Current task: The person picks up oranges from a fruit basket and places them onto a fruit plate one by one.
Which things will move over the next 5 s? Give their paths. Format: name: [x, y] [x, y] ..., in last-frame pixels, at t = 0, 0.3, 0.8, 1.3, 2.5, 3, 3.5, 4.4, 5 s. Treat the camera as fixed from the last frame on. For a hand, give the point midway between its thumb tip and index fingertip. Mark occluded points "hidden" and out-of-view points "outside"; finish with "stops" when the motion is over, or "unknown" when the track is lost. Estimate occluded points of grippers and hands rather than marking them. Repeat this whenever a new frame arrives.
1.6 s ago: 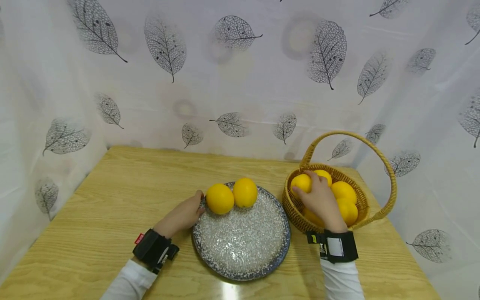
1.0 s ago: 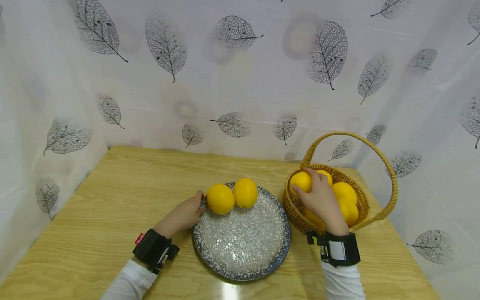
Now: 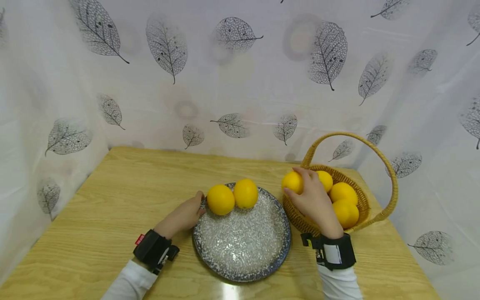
orange: [293, 183] [291, 184] [286, 184] [277, 187] [268, 194] [267, 199] stops
right hand: [290, 179] [288, 179] [283, 180] [272, 184] [262, 193] [261, 198] stops

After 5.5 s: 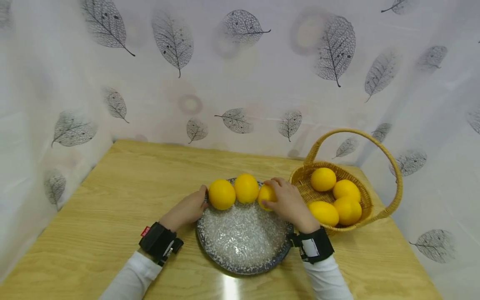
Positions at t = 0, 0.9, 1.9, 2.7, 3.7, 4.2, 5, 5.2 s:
orange: [323, 179] [323, 179] [322, 180] [316, 187] [316, 189] [316, 186] [316, 181] [315, 181]
right hand: [264, 191] [306, 174] [320, 174] [312, 183] [310, 184] [311, 180] [312, 176] [311, 175]

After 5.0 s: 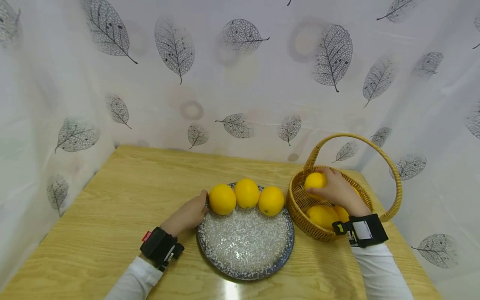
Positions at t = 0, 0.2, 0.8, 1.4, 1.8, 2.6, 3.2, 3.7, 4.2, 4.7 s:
orange: [316, 184] [315, 184] [313, 184] [310, 186] [304, 189] [270, 199] [242, 213] [226, 226] [218, 232] [216, 233]
right hand: [312, 179] [311, 179] [310, 179] [306, 181] [300, 184] [265, 196] [237, 211] [219, 227] [210, 235] [213, 235]

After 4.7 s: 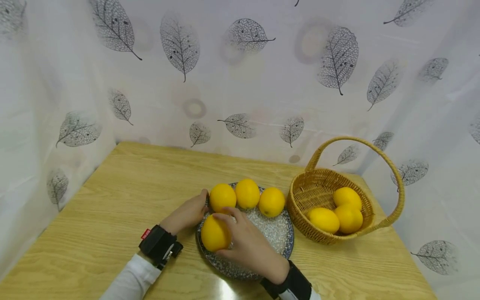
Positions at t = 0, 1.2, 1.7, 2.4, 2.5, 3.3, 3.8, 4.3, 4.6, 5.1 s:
right hand: [214, 235] [215, 235] [214, 235] [219, 226] [221, 224] [240, 202] [261, 177] [283, 169] [294, 166] [315, 171]

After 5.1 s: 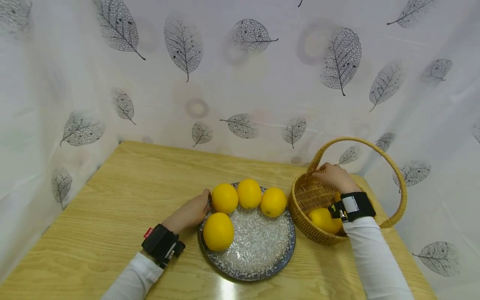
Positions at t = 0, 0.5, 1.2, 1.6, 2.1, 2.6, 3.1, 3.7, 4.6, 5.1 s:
orange: [350, 198] [350, 198] [345, 198] [339, 197] [331, 196] [329, 196] [326, 195] [323, 192] [325, 186] [324, 185]
right hand: [317, 172] [335, 179] [341, 188] unknown

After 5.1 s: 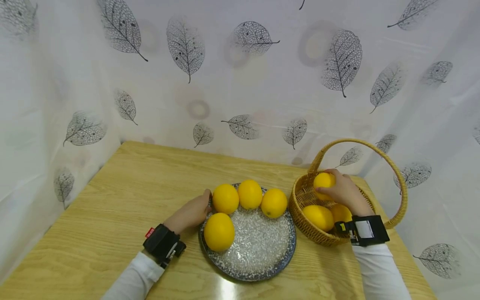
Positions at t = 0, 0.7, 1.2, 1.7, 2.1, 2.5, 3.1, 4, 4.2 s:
orange: [325, 186] [323, 188] [323, 189] [321, 189] [319, 190] [315, 191] [309, 194] [294, 203] [289, 205]
right hand: [322, 180] [320, 180] [318, 182] [317, 182] [315, 183] [311, 186] [306, 188] [290, 196] [285, 198]

